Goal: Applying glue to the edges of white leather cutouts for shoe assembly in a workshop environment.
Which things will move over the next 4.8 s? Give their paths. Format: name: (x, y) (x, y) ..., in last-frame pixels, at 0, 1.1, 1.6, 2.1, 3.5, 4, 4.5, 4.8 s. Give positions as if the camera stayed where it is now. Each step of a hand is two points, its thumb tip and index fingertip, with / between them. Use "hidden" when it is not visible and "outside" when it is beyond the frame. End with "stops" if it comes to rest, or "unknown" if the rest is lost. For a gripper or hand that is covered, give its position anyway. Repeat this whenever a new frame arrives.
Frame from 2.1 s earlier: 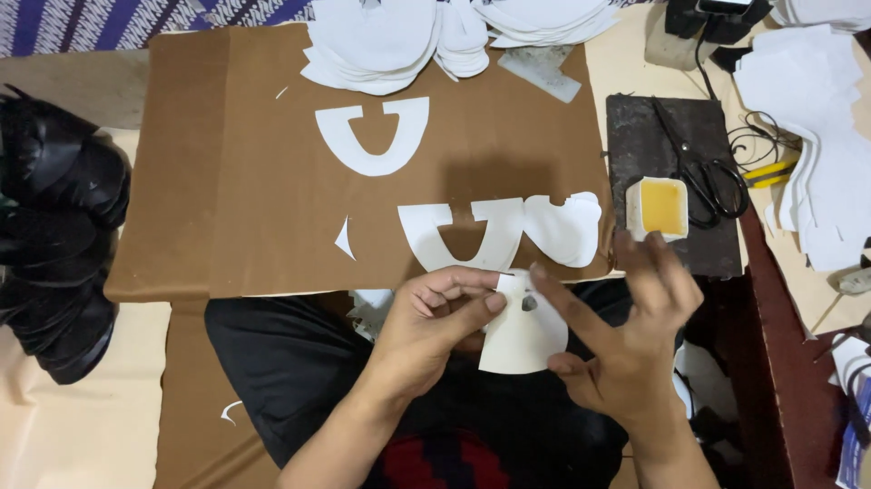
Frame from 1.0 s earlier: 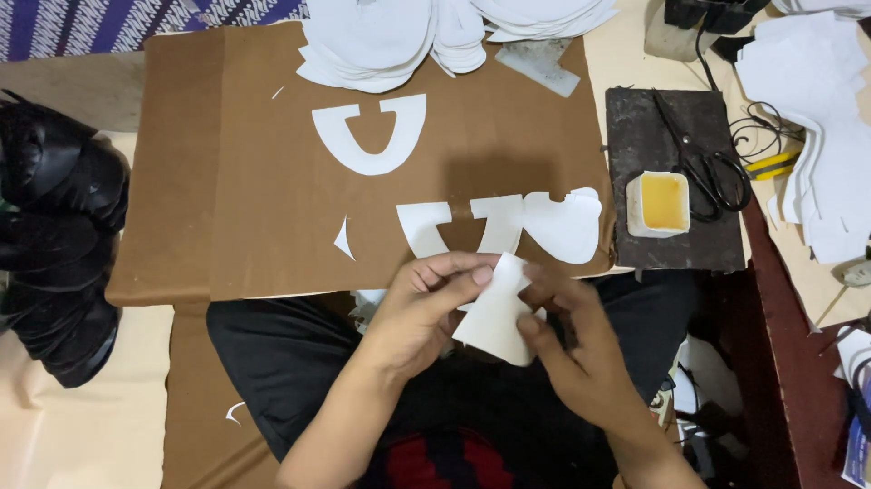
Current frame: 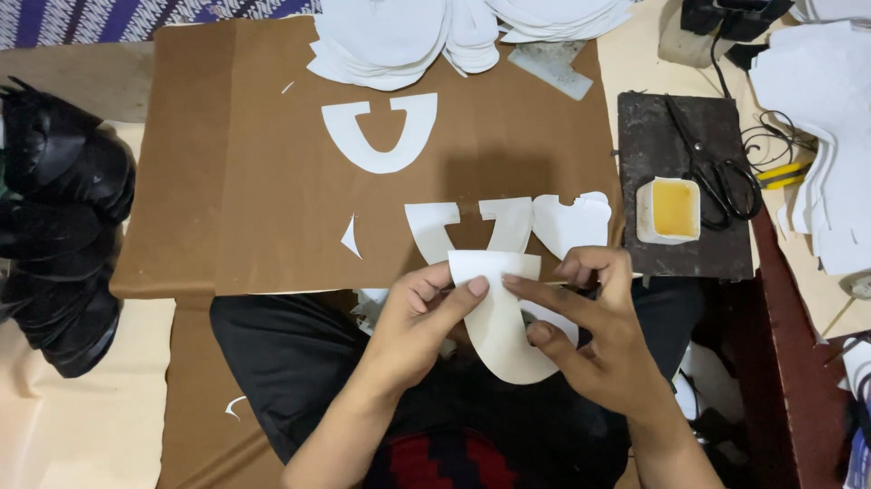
white U-shaped leather cutout: (504, 321) (497, 320) (493, 316) (496, 298) (503, 309) (488, 306) (494, 295) (497, 298)
left hand: (477, 288)/(499, 278) (485, 313)/(499, 281) (478, 302)/(493, 270) (491, 315)/(505, 283) (486, 311)/(504, 295) (474, 296)/(492, 287) (483, 313)/(501, 300) (485, 312)/(504, 303)
right hand: (530, 329)/(512, 289) (526, 339)/(526, 277) (537, 360)/(507, 322) (515, 354)/(509, 285) (507, 352)/(508, 291) (501, 358)/(496, 315) (510, 342)/(507, 301) (505, 351)/(508, 291)

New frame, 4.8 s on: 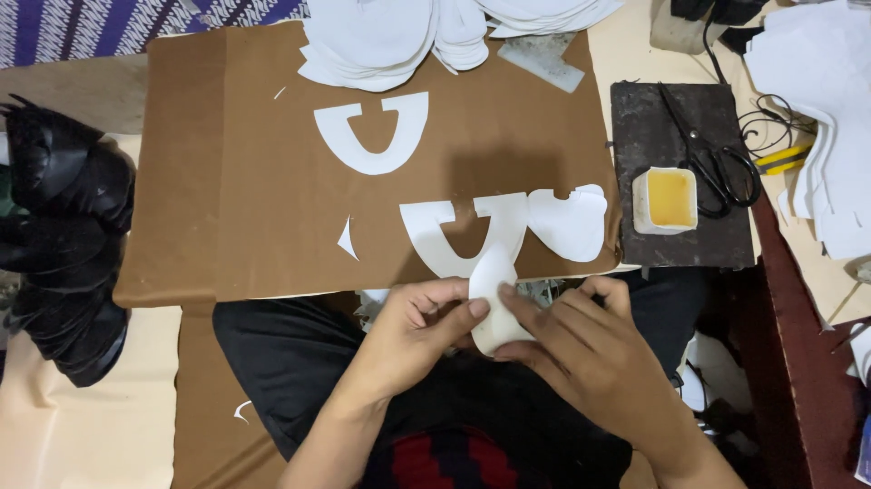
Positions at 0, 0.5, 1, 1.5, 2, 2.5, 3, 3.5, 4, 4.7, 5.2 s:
white U-shaped leather cutout: (493, 296) (487, 303) (456, 285) (463, 287) (484, 288) (493, 301) (497, 300) (494, 302) (487, 286) (468, 272) (459, 262)
left hand: (481, 310)/(500, 301) (475, 299)/(485, 287) (442, 282)/(450, 247) (453, 291)/(464, 257) (477, 308)/(489, 268) (484, 307)/(498, 269) (488, 320)/(503, 278) (486, 322)/(503, 284) (480, 312)/(491, 267) (471, 311)/(481, 263) (456, 309)/(458, 250)
right hand: (502, 349)/(503, 288) (504, 362)/(504, 328) (641, 240)/(671, 204) (663, 213)/(675, 208) (652, 337)/(571, 267) (584, 346)/(507, 291) (521, 343)/(526, 287) (509, 367)/(508, 289) (521, 350)/(512, 310) (568, 383)/(564, 313) (651, 223)/(670, 199)

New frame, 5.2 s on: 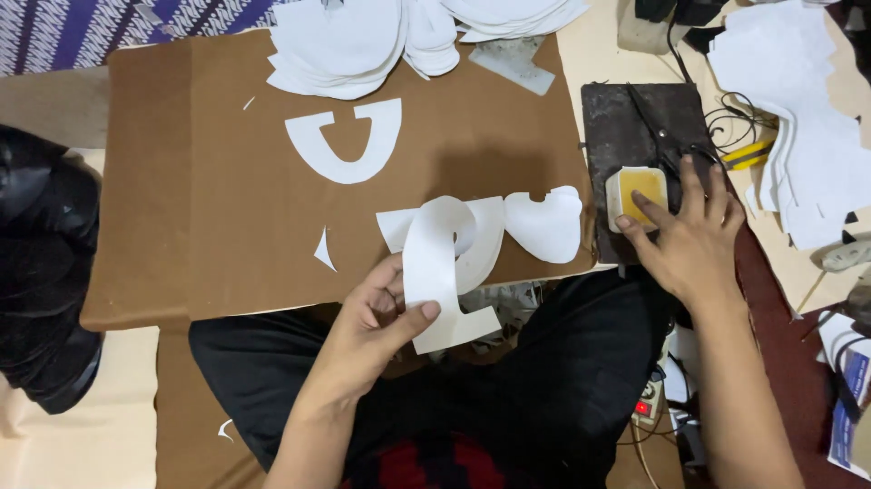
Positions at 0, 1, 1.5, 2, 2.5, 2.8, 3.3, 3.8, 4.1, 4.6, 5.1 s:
white U-shaped leather cutout: (433, 269) (468, 291) (459, 292) (455, 291) (464, 293) (461, 307) (472, 313) (461, 306) (467, 349) (504, 232) (472, 144)
left hand: (432, 316)/(432, 257) (466, 337)/(476, 289) (456, 333)/(467, 280) (446, 326)/(456, 281) (458, 336)/(463, 297) (455, 335)/(467, 302) (450, 329)/(463, 299) (438, 322)/(450, 294) (439, 341)/(456, 311) (432, 249)/(464, 246) (433, 139)/(414, 118)
right hand: (622, 222)/(641, 197) (612, 372)/(538, 287) (528, 375)/(476, 320) (539, 403)/(494, 360) (488, 351)/(516, 302) (489, 364)/(479, 322) (502, 383)/(476, 354) (578, 427)/(525, 382) (504, 346)/(506, 262) (532, 251)/(604, 157) (518, 118)/(582, 58)

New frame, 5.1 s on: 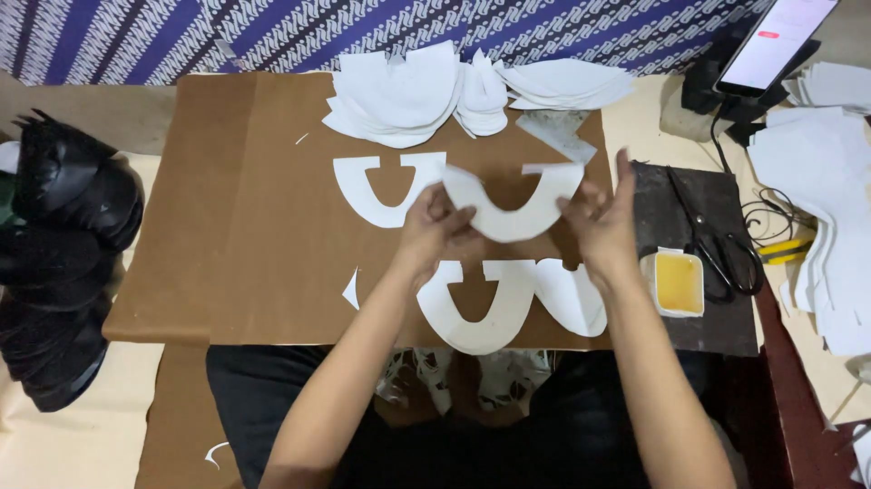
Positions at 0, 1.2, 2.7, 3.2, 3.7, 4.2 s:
white U-shaped leather cutout: (513, 217) (511, 199) stops
white U-shaped leather cutout: (475, 312) (475, 312) (475, 312) (475, 312) (477, 305) (476, 330)
left hand: (475, 208)/(457, 183) (474, 182)/(460, 178) (469, 281)/(465, 269) (449, 278)/(436, 246) (460, 286)/(445, 281) (437, 314)/(444, 304)
right hand: (561, 199)/(628, 152) (551, 195)/(594, 160) (649, 299)/(683, 279) (679, 289)/(697, 269) (672, 319)/(699, 304) (691, 317)/(741, 309)

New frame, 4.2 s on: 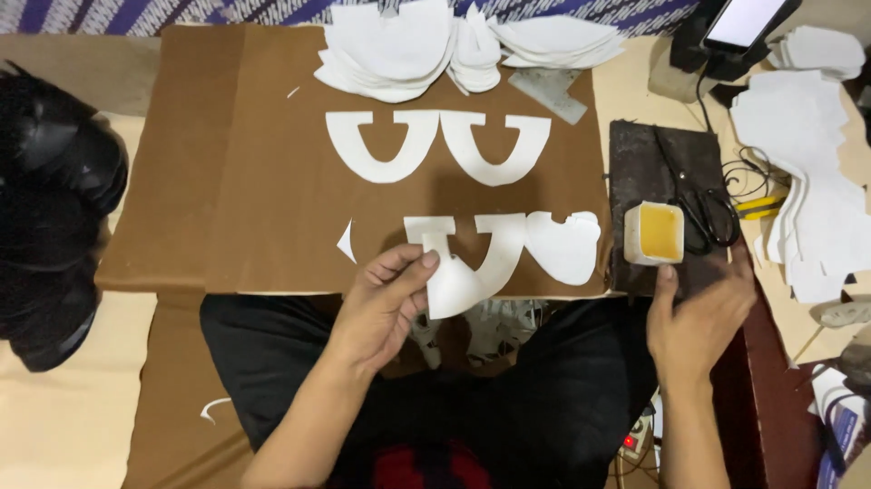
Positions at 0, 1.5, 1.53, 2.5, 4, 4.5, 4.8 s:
white U-shaped leather cutout: (463, 280) (507, 350) (506, 350) (508, 317) (484, 334) (484, 334) (475, 324)
left hand: (426, 263)/(432, 255) (483, 320)/(496, 308) (482, 319)/(495, 307) (447, 322)/(487, 307) (475, 324)/(491, 294) (467, 313)/(482, 298) (459, 306)/(472, 285)
right hand: (666, 270)/(712, 260) (542, 358)/(508, 297) (542, 363)/(506, 304) (528, 324)/(578, 261) (493, 348)/(495, 296) (526, 365)/(492, 317) (518, 382)/(507, 354)

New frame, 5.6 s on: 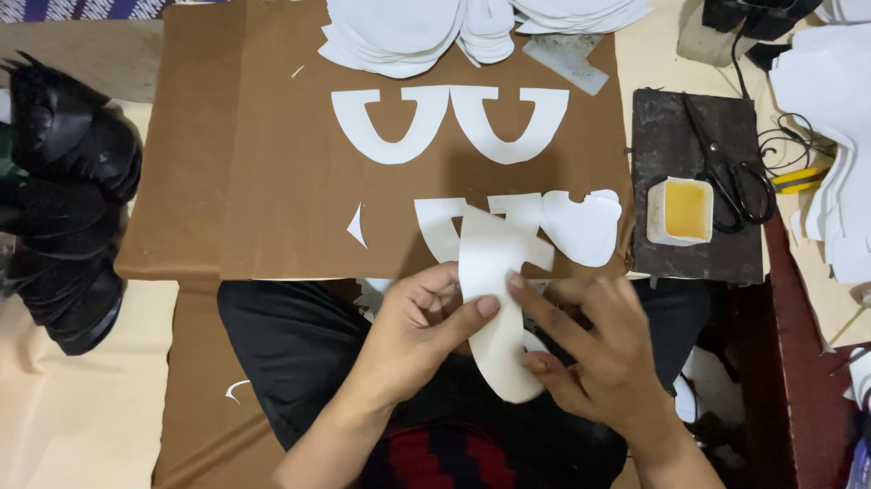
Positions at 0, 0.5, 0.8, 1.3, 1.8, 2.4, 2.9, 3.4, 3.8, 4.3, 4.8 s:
white U-shaped leather cutout: (497, 307) (493, 305) (483, 290) (483, 290) (453, 246) (443, 243) (464, 250) (497, 284) (493, 280) (508, 309) (501, 303)
left hand: (490, 308)/(505, 285) (488, 316)/(503, 288) (479, 301)/(493, 282) (477, 294)/(491, 274) (455, 289)/(445, 212) (429, 256)/(424, 212) (456, 273)/(448, 221) (492, 308)/(494, 251) (479, 292)/(489, 244) (491, 323)/(508, 283) (485, 313)/(497, 269)
right hand: (512, 352)/(510, 284) (520, 340)/(541, 286) (503, 346)/(510, 294) (507, 355)/(502, 297) (660, 238)/(695, 213) (677, 246)/(694, 235) (695, 251)/(714, 258) (590, 351)/(509, 269) (576, 355)/(504, 301) (524, 340)/(542, 280) (514, 359)/(507, 308)

